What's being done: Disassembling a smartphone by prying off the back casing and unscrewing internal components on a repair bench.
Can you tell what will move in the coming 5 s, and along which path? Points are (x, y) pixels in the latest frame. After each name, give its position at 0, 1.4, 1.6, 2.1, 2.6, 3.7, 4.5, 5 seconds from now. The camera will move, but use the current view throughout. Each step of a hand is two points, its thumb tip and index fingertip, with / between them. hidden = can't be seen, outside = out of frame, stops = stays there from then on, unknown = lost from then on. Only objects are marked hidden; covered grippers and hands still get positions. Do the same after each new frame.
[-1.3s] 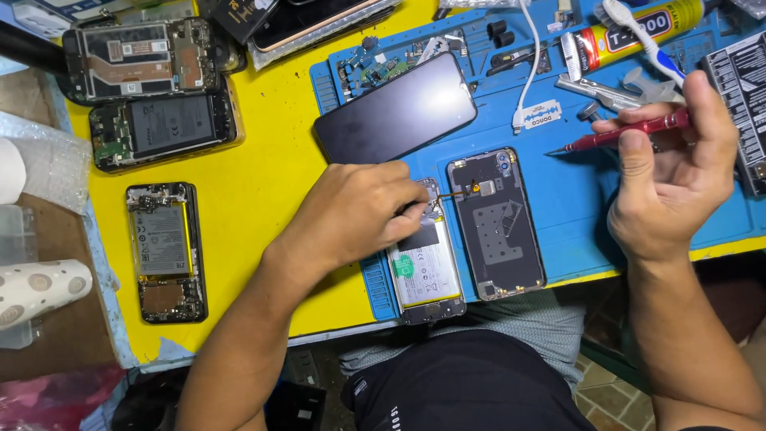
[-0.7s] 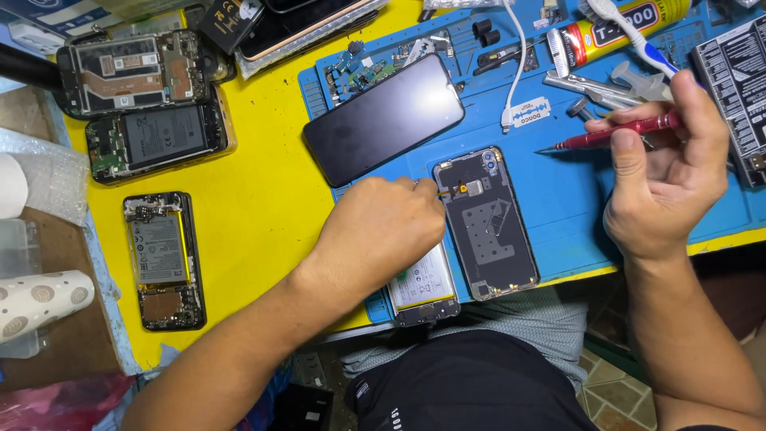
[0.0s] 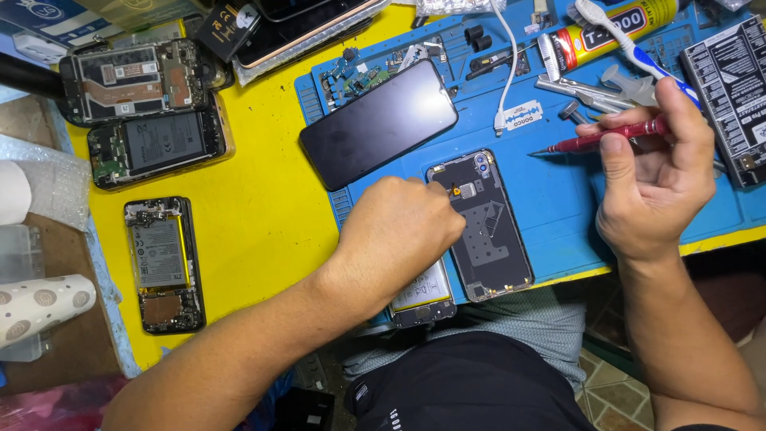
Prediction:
red precision screwdriver: (603, 139) (605, 140) (605, 140) (614, 119) (572, 173) (559, 173) (557, 162) (590, 165)
left hand: (424, 225)/(429, 245) (420, 225)/(424, 243) (417, 224)/(421, 242) (411, 217)/(418, 230) (414, 218)/(405, 224) (414, 207)/(414, 215) (415, 192)/(431, 185) (383, 223)/(379, 190)
right hand: (614, 131)/(666, 86) (613, 134)/(666, 89) (612, 133)/(666, 90) (596, 137)/(619, 87) (546, 168)/(546, 141) (536, 164)/(534, 157) (545, 161)/(545, 148) (584, 170)/(578, 137)

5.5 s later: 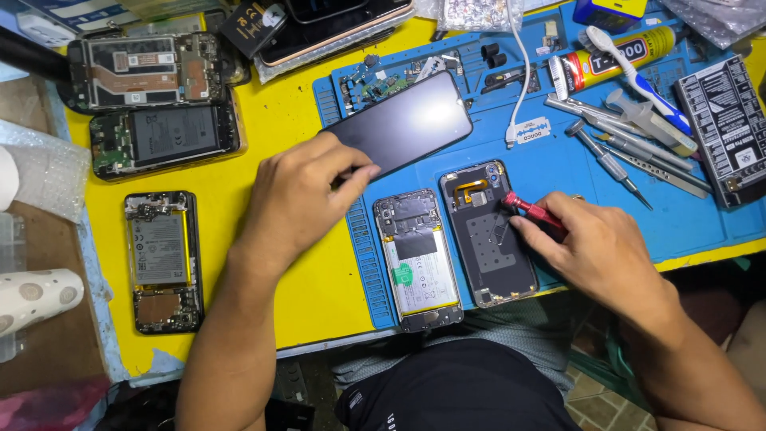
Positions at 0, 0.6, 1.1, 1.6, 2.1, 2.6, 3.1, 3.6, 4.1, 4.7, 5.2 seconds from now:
red precision screwdriver: (545, 218) (523, 193) (471, 181) (529, 101) (587, 141) (551, 209) (501, 200) (467, 218) (458, 217) (460, 212) (465, 215)
black phone back cover: (488, 233) (459, 217) (285, 235) (276, 231) stops
opened phone with green-stickered silver battery: (418, 261) (418, 261) (418, 261) (418, 261) (426, 259) (440, 250) (436, 256) stops
left hand: (375, 173)/(367, 168) (434, 224)/(434, 213) (257, 244)/(254, 224) (257, 223)/(242, 216) (464, 265)/(426, 181) (446, 280)/(458, 208) (444, 234)/(454, 219) (443, 232)/(458, 216) (443, 234)/(448, 221) (443, 234)/(450, 220) (444, 233)/(456, 216)
right hand: (523, 227)/(556, 229) (504, 207)/(539, 218) (458, 196)/(454, 178) (518, 116)/(509, 101) (553, 158)/(609, 87) (531, 227)/(580, 174) (493, 217)/(521, 165) (464, 235)/(478, 213) (464, 236)/(462, 213) (479, 227)/(462, 209) (485, 218)/(471, 201)

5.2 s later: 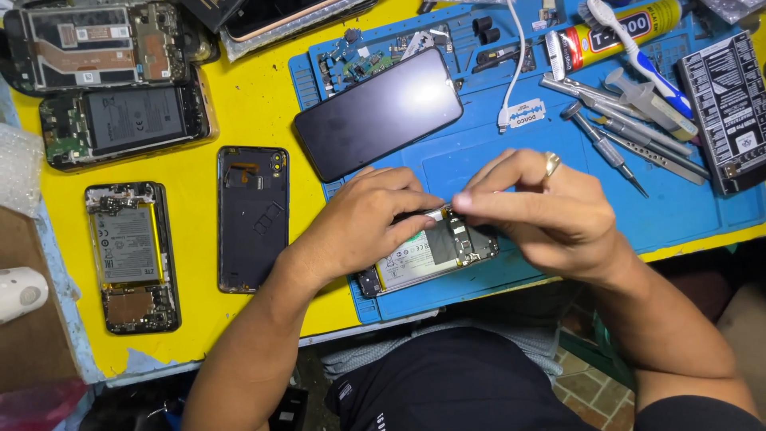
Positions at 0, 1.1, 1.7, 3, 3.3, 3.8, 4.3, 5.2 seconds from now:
red precision screwdriver: (456, 208) (466, 217) (493, 199) (491, 201) (492, 195) (510, 194) (497, 196) (501, 202)
left hand: (434, 225)/(447, 206) (440, 218)/(436, 210) (438, 210)/(436, 217) (459, 217)/(451, 226) (444, 203)/(447, 209) (260, 201)/(257, 204) (260, 230)/(264, 224) (460, 204)/(455, 202)
right hand: (478, 211)/(462, 193) (483, 227)/(464, 209) (490, 226)/(499, 186) (491, 225)/(503, 188) (518, 196)/(508, 180) (533, 194)/(514, 169) (506, 195)/(497, 178) (503, 219)/(495, 197)

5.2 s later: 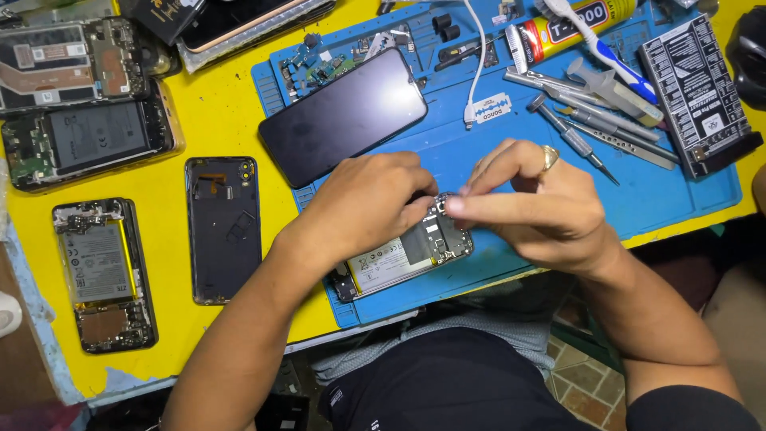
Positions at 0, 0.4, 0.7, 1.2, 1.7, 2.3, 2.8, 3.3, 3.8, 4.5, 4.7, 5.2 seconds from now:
red precision screwdriver: (461, 199) (462, 186) (460, 200) (454, 203) (461, 193) (466, 203) (462, 205) (505, 186) (496, 189) (474, 191) (474, 196) (481, 180)
left hand: (430, 203)/(427, 200) (422, 286)/(426, 204) (414, 279)/(433, 201) (420, 203)/(421, 195) (423, 203)/(425, 196) (423, 202)/(426, 196) (432, 206)/(424, 199) (436, 194)/(440, 198) (432, 201)/(430, 195) (436, 198)/(429, 185) (387, 191)/(382, 181) (214, 251)/(220, 246)
right hand: (465, 216)/(453, 194) (488, 185)/(469, 170) (484, 198)/(462, 186) (465, 218)/(460, 195) (469, 230)/(462, 177) (474, 216)/(459, 197) (480, 213)/(462, 194) (522, 191)/(528, 154) (510, 189)/(518, 150) (470, 201)/(465, 176) (488, 200)/(479, 185) (488, 203)/(488, 153)

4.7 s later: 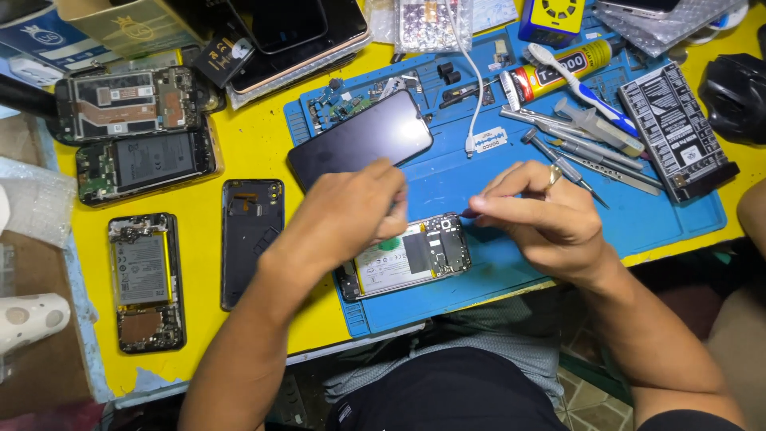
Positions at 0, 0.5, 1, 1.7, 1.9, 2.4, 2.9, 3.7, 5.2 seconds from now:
red precision screwdriver: (470, 213) (478, 200) (471, 211) (472, 214) (478, 214) (503, 231) (494, 241) (484, 235) (467, 235)
left hand: (397, 210)/(392, 202) (242, 262)/(248, 257) (355, 224)/(352, 217) (408, 226)/(405, 222) (407, 225)/(404, 222) (407, 224)/(403, 220) (442, 246)/(441, 237) (444, 255)/(434, 257) (269, 219)/(274, 213)
right hand: (484, 217)/(474, 203) (485, 221)/(482, 176) (491, 206)/(484, 183) (488, 222)/(481, 202) (482, 223)/(485, 188) (507, 237)/(522, 194) (499, 249)/(513, 208) (486, 247)/(492, 217) (477, 250)/(476, 224)

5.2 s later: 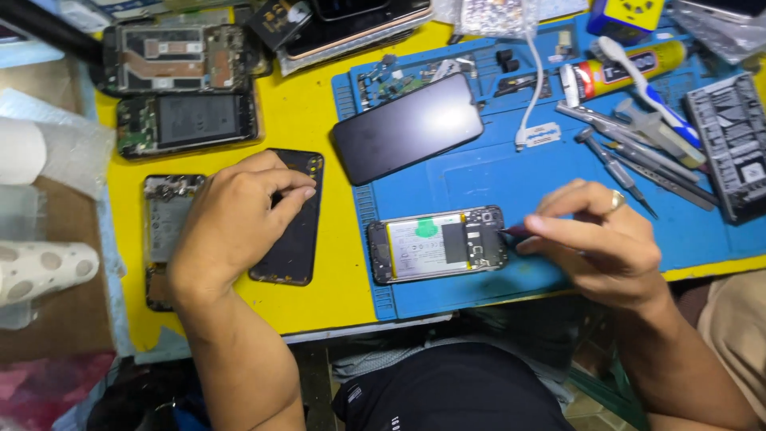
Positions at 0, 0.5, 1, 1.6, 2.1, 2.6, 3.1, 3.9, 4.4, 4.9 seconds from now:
red precision screwdriver: (517, 230) (518, 224) (519, 229) (520, 233) (521, 228) (528, 225) (524, 229) (531, 226) (537, 238) (525, 245)
left hand: (308, 193)/(312, 188) (317, 217)/(316, 206) (402, 156)/(395, 150) (436, 198)/(433, 193) (443, 208)/(438, 200) (437, 207)/(435, 199) (435, 206)/(431, 199) (424, 202)/(422, 198) (429, 205)/(425, 200) (463, 245)/(461, 241)
right hand: (524, 246)/(531, 219) (549, 224)/(532, 205) (533, 235)/(533, 221) (527, 246)/(533, 223) (523, 255)/(535, 217) (535, 241)/(541, 207) (548, 234)/(544, 216) (542, 236)/(555, 201) (545, 247)/(567, 212) (540, 255)/(561, 221)

